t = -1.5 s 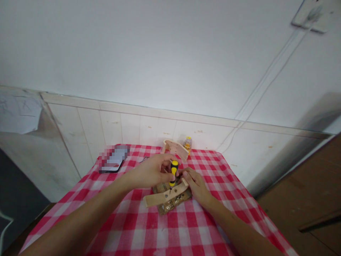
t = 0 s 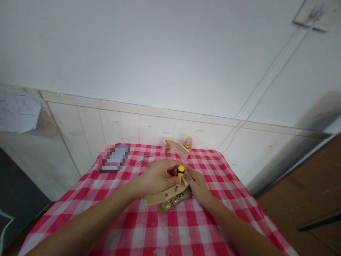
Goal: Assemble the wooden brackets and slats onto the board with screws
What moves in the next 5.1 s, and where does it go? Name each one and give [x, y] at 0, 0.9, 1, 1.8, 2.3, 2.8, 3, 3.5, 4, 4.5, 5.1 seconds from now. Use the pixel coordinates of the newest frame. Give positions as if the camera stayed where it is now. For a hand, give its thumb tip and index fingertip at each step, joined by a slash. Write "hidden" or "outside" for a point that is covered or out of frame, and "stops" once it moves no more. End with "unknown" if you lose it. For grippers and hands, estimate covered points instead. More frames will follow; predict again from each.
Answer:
yellow and black screwdriver: [180, 175] [179, 175] [179, 174] [180, 173] [180, 175] [181, 174] [182, 174] [173, 174] [172, 174] [172, 178] [170, 179]
left hand: [179, 180]/[184, 174] [182, 174]/[187, 167] [180, 173]/[187, 161] [180, 176]/[184, 167] [182, 178]/[187, 169] [181, 175]/[187, 169] [182, 179]/[186, 166] [177, 180]/[178, 168] [177, 180]/[177, 168] [173, 186]/[172, 173] [175, 185]/[177, 178]

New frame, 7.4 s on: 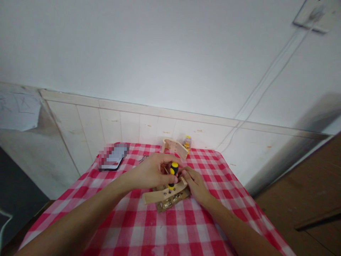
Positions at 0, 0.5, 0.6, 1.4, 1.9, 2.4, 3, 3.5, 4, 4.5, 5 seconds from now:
left hand: [178, 181]/[184, 170] [178, 187]/[188, 180] [178, 188]/[188, 179] [177, 188]/[185, 180] [175, 186]/[184, 181] [176, 187]/[181, 179] [180, 172]/[178, 170] [180, 180]/[179, 174] [177, 180]/[181, 176] stops

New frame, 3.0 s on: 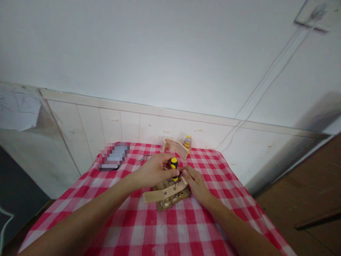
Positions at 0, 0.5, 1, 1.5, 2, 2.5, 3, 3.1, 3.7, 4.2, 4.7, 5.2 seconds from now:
yellow and black screwdriver: [175, 169] [176, 172] [175, 173] [177, 171] [179, 174] [172, 175] [172, 175] [172, 176] [169, 175] [175, 172] [176, 171] [178, 174]
left hand: [180, 172]/[178, 170] [181, 180]/[180, 174] [177, 180]/[182, 175] [180, 178]/[182, 175] [180, 180]/[183, 176] [174, 184]/[176, 177] [173, 184]/[175, 178] [174, 187]/[175, 178] [173, 187]/[173, 176] [180, 180]/[181, 173] [181, 180]/[180, 171] [179, 182]/[178, 176]

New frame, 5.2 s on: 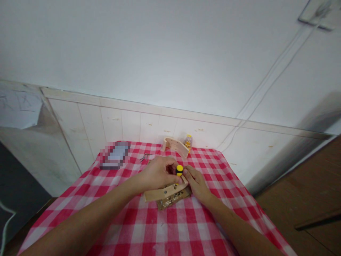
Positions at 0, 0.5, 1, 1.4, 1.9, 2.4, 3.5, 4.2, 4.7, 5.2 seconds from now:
yellow and black screwdriver: [179, 173] [180, 173] [173, 166] [170, 168] [170, 172] [170, 174] [167, 170] [171, 168] stops
curved wooden bracket with screws and slats: [167, 192] [167, 192] [167, 192] [167, 191] [167, 191] [167, 191] [170, 183] stops
curved wooden bracket with slats: [177, 146] [177, 146] [177, 146] [177, 146] [177, 146] [177, 146] [177, 146] [176, 145] [169, 144] [157, 143]
brown printed cardboard pad: [169, 188] [169, 188] [169, 188] [169, 188] [167, 186] [168, 186] [170, 176] stops
left hand: [180, 181]/[179, 175] [179, 180]/[185, 174] [178, 172]/[179, 166] [175, 176]/[176, 169] [172, 180]/[175, 175] [172, 184]/[173, 174] [169, 174]/[175, 164] [170, 175]/[175, 167] stops
right hand: [183, 168]/[181, 179] [184, 168]/[177, 176] [180, 182]/[175, 181] [175, 192]/[174, 183] [174, 194]/[174, 184] [174, 195]/[175, 185] [191, 163]/[184, 165] [181, 152]/[183, 150] [175, 151]/[177, 149] [165, 146]/[167, 144]

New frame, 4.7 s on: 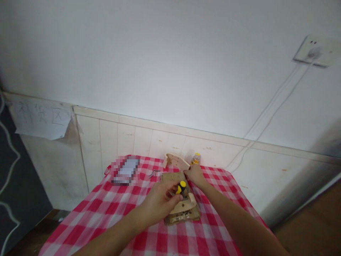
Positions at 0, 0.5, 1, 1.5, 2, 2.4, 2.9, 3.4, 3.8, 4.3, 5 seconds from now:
yellow and black screwdriver: [181, 188] [181, 188] [180, 187] [179, 187] [175, 190] [175, 189] [183, 183] [185, 187] [186, 187] [187, 190] [188, 190]
curved wooden bracket with slats: [177, 162] [166, 160] stops
left hand: [180, 197]/[187, 187] [181, 196]/[186, 188] [182, 196]/[188, 190] [180, 192]/[185, 179] [176, 190]/[180, 178] [175, 188]/[180, 176] [184, 179]/[188, 169] [186, 185]/[190, 176] [188, 189]/[192, 182] [189, 191]/[193, 188] [194, 195]/[198, 188]
right hand: [182, 169]/[185, 167] [173, 163]/[175, 160] [195, 188]/[188, 178] [194, 198]/[185, 191] [193, 200]/[185, 197] stops

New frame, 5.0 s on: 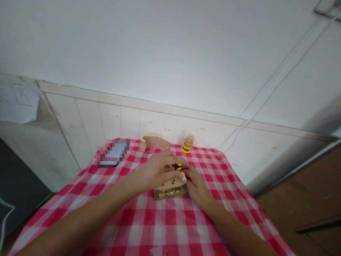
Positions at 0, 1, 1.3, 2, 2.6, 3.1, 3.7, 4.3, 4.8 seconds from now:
yellow and black screwdriver: [177, 169] [177, 168] [168, 165] [166, 166] [164, 167] [163, 169] [164, 166] [165, 167] [167, 168]
left hand: [183, 173]/[188, 166] [177, 167]/[184, 166] [170, 164]/[177, 161] [169, 167]/[172, 163] [168, 167]/[166, 162] [166, 170]/[166, 165] [163, 166]/[167, 168] [165, 169]/[173, 164] [170, 171]/[179, 168]
right hand: [183, 177]/[176, 175] [183, 176]/[176, 176] [183, 176]/[176, 176] [183, 177]/[176, 176] [179, 183]/[175, 176] [175, 184]/[175, 176] stops

